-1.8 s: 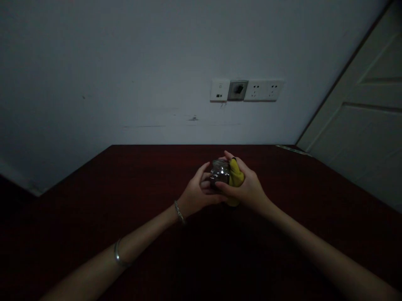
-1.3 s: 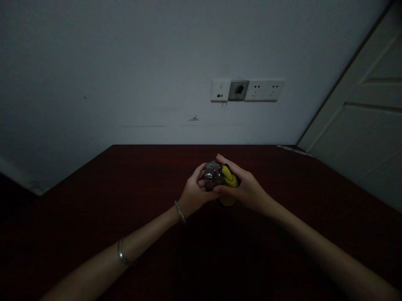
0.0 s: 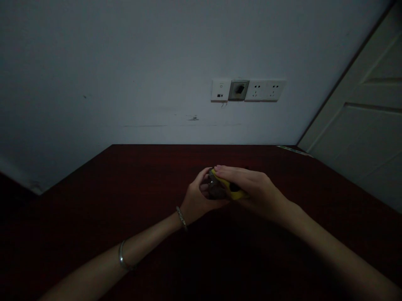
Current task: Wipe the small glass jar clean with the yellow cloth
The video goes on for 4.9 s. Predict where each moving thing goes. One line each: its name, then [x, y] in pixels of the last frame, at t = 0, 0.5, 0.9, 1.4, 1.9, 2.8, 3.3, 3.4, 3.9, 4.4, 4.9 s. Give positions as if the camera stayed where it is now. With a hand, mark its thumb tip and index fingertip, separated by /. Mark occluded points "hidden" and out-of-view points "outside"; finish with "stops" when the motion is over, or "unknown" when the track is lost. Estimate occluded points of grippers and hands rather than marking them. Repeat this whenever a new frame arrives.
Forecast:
small glass jar: [215, 186] [218, 188] [216, 186] [215, 186] [209, 180] [212, 180] [212, 176] [210, 175] [214, 179] [207, 174] [210, 184]
yellow cloth: [231, 187] [239, 177] [234, 192] [234, 179] [226, 183] [232, 182] [232, 181] [230, 187] [231, 177] [221, 186] [223, 188]
left hand: [229, 205]/[216, 169] [230, 211]/[216, 171] [227, 205]/[217, 166] [227, 207]/[214, 166] [223, 199]/[211, 165] [223, 199]/[209, 165] [224, 193]/[212, 168] [222, 191]/[211, 167] [224, 197]/[210, 168] [217, 191]/[205, 167] [223, 199]/[212, 170]
right hand: [230, 190]/[213, 174] [237, 179]/[222, 164] [234, 187]/[212, 174] [234, 180]/[218, 165] [225, 191]/[207, 178] [226, 185]/[216, 171] [227, 184]/[220, 170] [226, 191]/[219, 175] [228, 177]/[219, 164] [224, 195]/[207, 181] [231, 189]/[209, 177]

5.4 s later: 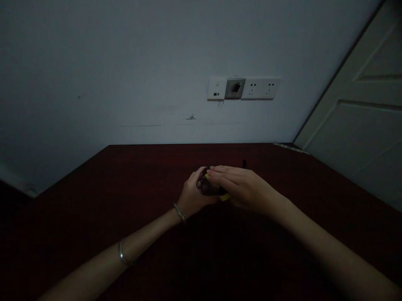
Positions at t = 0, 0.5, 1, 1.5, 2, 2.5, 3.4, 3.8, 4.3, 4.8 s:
small glass jar: [207, 182] [206, 179] [211, 179] [208, 173] [207, 171] [209, 179] [212, 177] [207, 171] [215, 174] [217, 173]
yellow cloth: [220, 190] [221, 181] [226, 185] [224, 189] [221, 182] [229, 186] [236, 180] [228, 175] [233, 178] [233, 176]
left hand: [220, 197]/[208, 168] [219, 193]/[207, 170] [223, 195]/[210, 172] [220, 186]/[208, 171] [216, 184]/[204, 169] [225, 194]/[210, 171] [225, 194]/[213, 174] [221, 183]/[211, 170] [224, 189]/[222, 181] [222, 200]/[208, 159]
right hand: [228, 187]/[206, 179] [221, 194]/[204, 187] [232, 184]/[212, 174] [231, 193]/[210, 180] [227, 201]/[205, 191] [235, 188]/[214, 175] [229, 179]/[217, 168] [221, 212]/[213, 160] [215, 197]/[217, 155] [215, 184]/[216, 153]

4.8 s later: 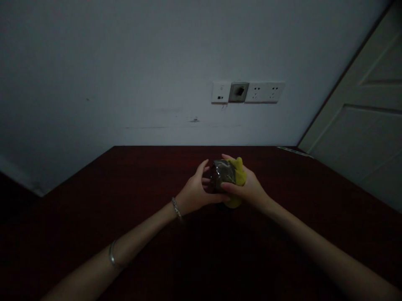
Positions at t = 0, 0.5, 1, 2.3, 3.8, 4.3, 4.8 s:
small glass jar: [222, 175] [218, 177] [219, 178] [215, 181] [220, 178] [219, 178] [213, 172]
yellow cloth: [237, 178] [235, 177] [238, 172] [229, 191] [240, 177] [239, 173] [229, 189]
left hand: [227, 202]/[213, 161] [226, 202]/[218, 168] [225, 205]/[218, 169] [221, 198]/[216, 167] [228, 201]/[222, 173] [227, 199]/[220, 172] [224, 189]/[219, 172]
right hand: [221, 185]/[221, 155] [222, 194]/[220, 156] [231, 176]/[221, 157] [231, 201]/[211, 187] [235, 181]/[225, 164] [232, 172]/[222, 161] [229, 194]/[218, 179]

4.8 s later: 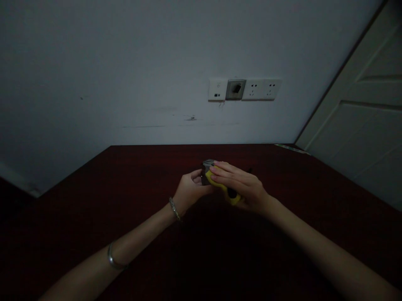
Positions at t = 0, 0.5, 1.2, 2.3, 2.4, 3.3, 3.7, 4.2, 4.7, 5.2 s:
small glass jar: [209, 171] [211, 181] [216, 180] [217, 180] [215, 180] [207, 173] [200, 172] [204, 167] [210, 162] [217, 172]
yellow cloth: [224, 188] [230, 174] [236, 173] [236, 177] [236, 178] [231, 181] [232, 189] [258, 166] [257, 161] [237, 171]
left hand: [220, 189]/[215, 171] [222, 200]/[210, 172] [224, 200]/[219, 172] [223, 199]/[223, 181] [219, 192]/[222, 182] [196, 159]/[217, 171] [186, 158]/[213, 170] [194, 153]/[219, 171] [199, 150]/[224, 168] [207, 157]/[231, 179]
right hand: [225, 193]/[213, 178] [223, 173]/[213, 165] [228, 169]/[216, 162] [231, 164]/[221, 159] [230, 164]/[222, 162] [225, 170]/[218, 160] [230, 170]/[223, 173] [266, 143]/[262, 150] [264, 141]/[258, 151] [238, 176]/[227, 156]

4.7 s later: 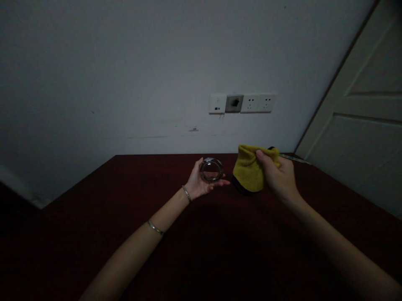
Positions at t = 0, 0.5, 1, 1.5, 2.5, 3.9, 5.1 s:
small glass jar: [212, 171] [217, 179] [217, 183] [218, 181] [216, 175] [209, 171] hidden
yellow cloth: [251, 169] [234, 177] [230, 184] [232, 181] [236, 174] [227, 187] [226, 184]
left hand: [202, 159]/[224, 175] [209, 166]/[230, 185] [211, 167]/[226, 186] [210, 165]/[228, 181] [204, 162]/[227, 179] [199, 163]/[215, 175] unknown
right hand: [256, 152]/[252, 160] [235, 182]/[225, 164] [232, 184]/[221, 173] [229, 184]/[221, 168] [233, 179]/[224, 164] [229, 193]/[218, 185] [225, 200]/[208, 192]

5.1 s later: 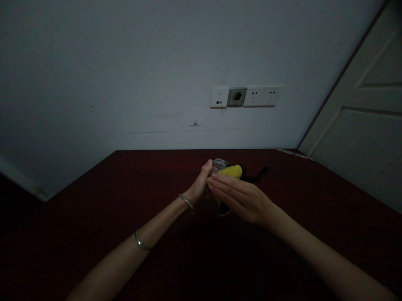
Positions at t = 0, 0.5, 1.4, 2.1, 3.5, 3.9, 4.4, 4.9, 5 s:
small glass jar: hidden [215, 177] [207, 169] [210, 170] [215, 181] [206, 170] [212, 171] [216, 172] [218, 173]
yellow cloth: [227, 182] [230, 185] [234, 185] [225, 185] [238, 181] [226, 190] [223, 184] stops
right hand: [226, 201]/[208, 191] [232, 191]/[217, 180] [234, 188]/[225, 173] [224, 201]/[209, 192] [234, 182]/[222, 169] [230, 193]/[216, 178] [219, 203]/[204, 195] stops

